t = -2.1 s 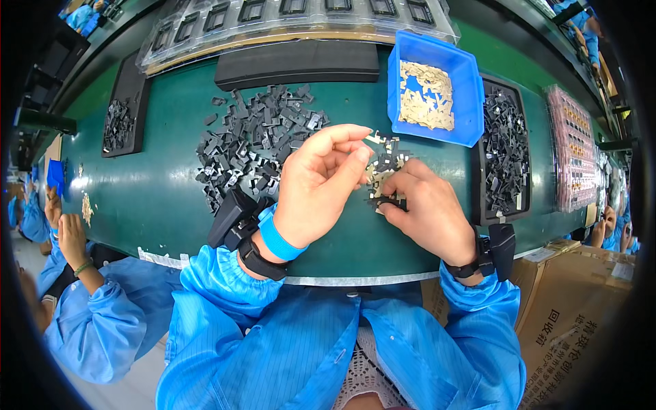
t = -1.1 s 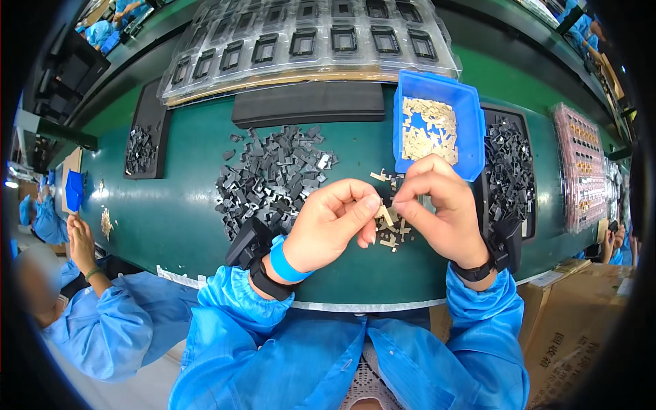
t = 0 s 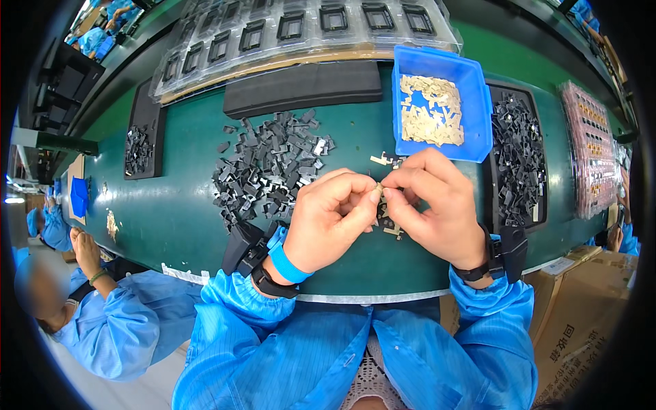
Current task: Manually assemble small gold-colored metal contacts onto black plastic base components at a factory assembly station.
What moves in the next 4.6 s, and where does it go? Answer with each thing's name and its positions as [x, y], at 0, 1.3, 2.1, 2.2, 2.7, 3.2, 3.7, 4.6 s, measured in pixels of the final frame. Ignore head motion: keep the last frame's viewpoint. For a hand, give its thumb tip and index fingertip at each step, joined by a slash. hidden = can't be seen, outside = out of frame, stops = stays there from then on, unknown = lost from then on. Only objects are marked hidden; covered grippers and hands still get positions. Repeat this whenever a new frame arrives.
gold and black flexible contact strip: [378, 190] [385, 193] [398, 215] [400, 219] [400, 222] [419, 162] [456, 124] [447, 130]
left hand: [374, 195]/[375, 197] [372, 190]/[378, 204] [384, 218]/[381, 202] [388, 223]/[383, 207] [386, 223]/[385, 213] [360, 190]/[355, 189] [402, 113]/[404, 113] [311, 251]/[305, 239]
right hand: [391, 194]/[395, 184] [406, 182]/[409, 169] [389, 207]/[396, 200] [388, 212]/[394, 205] [387, 215]/[397, 209] [420, 169]/[423, 169] [450, 134]/[450, 137] [444, 140]/[444, 144]

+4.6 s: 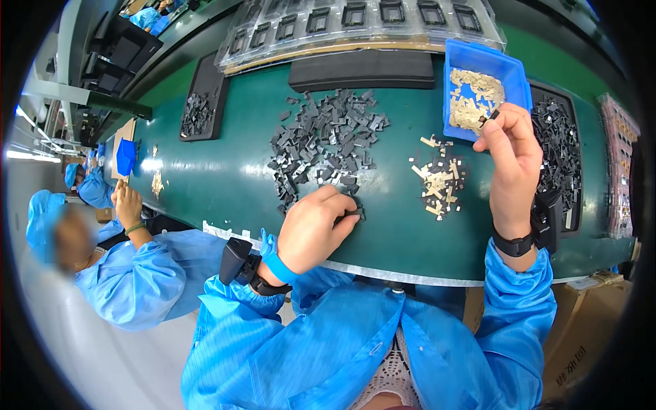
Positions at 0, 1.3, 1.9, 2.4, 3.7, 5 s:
gold and black flexible contact strip: [491, 116] [444, 136] [443, 130] [447, 141] [436, 155] [432, 157]
black plastic base: [353, 212] [430, 156] [431, 159] [427, 152] [430, 156] [430, 157]
left hand: [355, 222]/[351, 210] [427, 163]/[432, 152] [416, 154]/[427, 151] [416, 155]/[421, 144] [417, 160]/[423, 150] [419, 165]/[425, 155]
right hand: [488, 125]/[488, 129] [437, 165]/[443, 136] [436, 169]/[442, 131] [449, 152]/[454, 148] [441, 162]/[448, 162] [436, 165]/[446, 163]

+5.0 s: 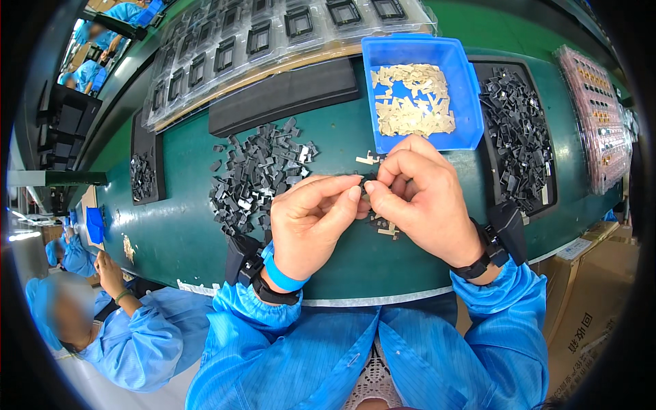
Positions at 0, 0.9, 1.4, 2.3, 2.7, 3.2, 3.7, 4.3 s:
left hand: [354, 194]/[359, 181] [345, 188]/[352, 173] [352, 192]/[363, 178] [347, 191]/[362, 176] [347, 195]/[360, 175] [353, 195]/[361, 175] [360, 204]/[341, 166] [349, 191]/[333, 155]
right hand: [373, 190]/[385, 184] [382, 176]/[380, 172] [369, 191]/[377, 198] [373, 188]/[369, 195] [368, 188]/[373, 187] [380, 179]/[375, 189] [379, 170]/[376, 181] [499, 118]/[503, 124]

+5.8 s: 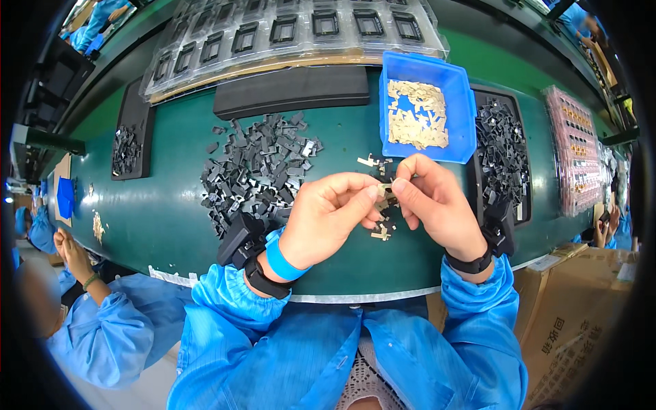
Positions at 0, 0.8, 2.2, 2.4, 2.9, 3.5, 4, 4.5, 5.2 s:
gold and black flexible contact strip: [384, 190] [380, 191] [380, 192] [380, 194] [384, 195] [389, 197] [388, 207] [401, 216] [400, 212]
left hand: [374, 196]/[382, 188] [371, 196]/[377, 193] [369, 194]/[374, 196] [371, 196]/[376, 198] [375, 199]/[379, 202] [378, 194]/[384, 204] [377, 197]/[382, 219] [388, 218]/[385, 206] [384, 216]/[383, 208]
right hand: [395, 183]/[402, 190] [393, 192]/[399, 187] [443, 142]/[445, 137] [441, 145]/[444, 135] [441, 142]/[447, 142] [432, 150]/[438, 148] [392, 201]/[392, 192] [389, 208]/[396, 203] [390, 204]/[399, 202]

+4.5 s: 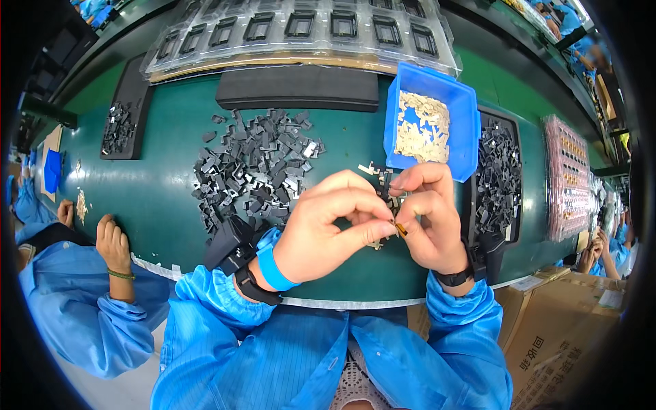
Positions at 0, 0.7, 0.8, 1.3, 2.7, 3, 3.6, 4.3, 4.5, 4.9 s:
gold and black flexible contact strip: [400, 228] [400, 223] [398, 220] [438, 158] [384, 154] [372, 174] [381, 185] [374, 185] [374, 185] [370, 190]
left hand: [387, 228]/[386, 216] [383, 226]/[384, 218] [381, 224]/[381, 216] [389, 162]/[381, 158] [345, 175]/[352, 173] [348, 180]/[354, 182] [352, 191]/[358, 178] [354, 193]/[360, 180] stops
right hand: [388, 218]/[396, 214] [390, 214]/[399, 213] [392, 212]/[401, 211] [430, 165]/[432, 167] [380, 183]/[388, 165] [367, 196]/[376, 173] [382, 190]/[386, 189] stops

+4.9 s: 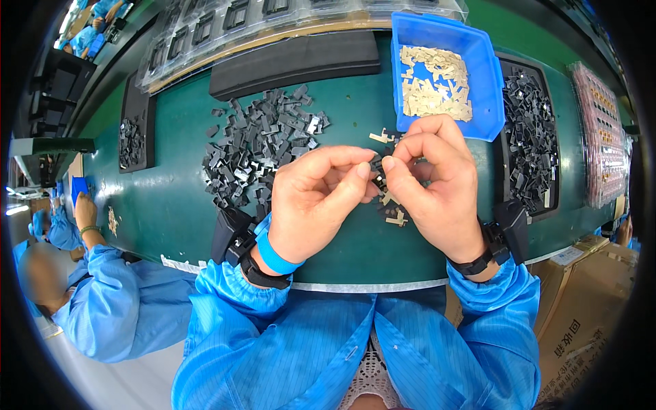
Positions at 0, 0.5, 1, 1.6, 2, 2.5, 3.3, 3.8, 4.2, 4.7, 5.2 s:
black plastic base: [375, 163] [374, 164] [374, 169] [371, 164] [373, 164] [370, 172] [376, 163] [375, 150] [380, 163] [380, 177] hidden
left hand: [364, 173]/[370, 157] [362, 172]/[368, 156] [364, 174]/[370, 160] [359, 168]/[366, 157] [357, 167]/[368, 154] [353, 170]/[372, 160] [355, 172]/[374, 155] [350, 169]/[368, 148] [362, 177]/[372, 154] [368, 190]/[359, 131] [365, 182]/[349, 125]
right hand: [391, 160]/[398, 162] [387, 163]/[398, 163] [387, 166]/[398, 164] [390, 163]/[409, 157] [384, 170]/[389, 163] [384, 174]/[383, 190] [387, 168]/[386, 171] [384, 170]/[383, 167] [397, 163]/[387, 170] [384, 160]/[384, 171] [510, 128]/[512, 133]

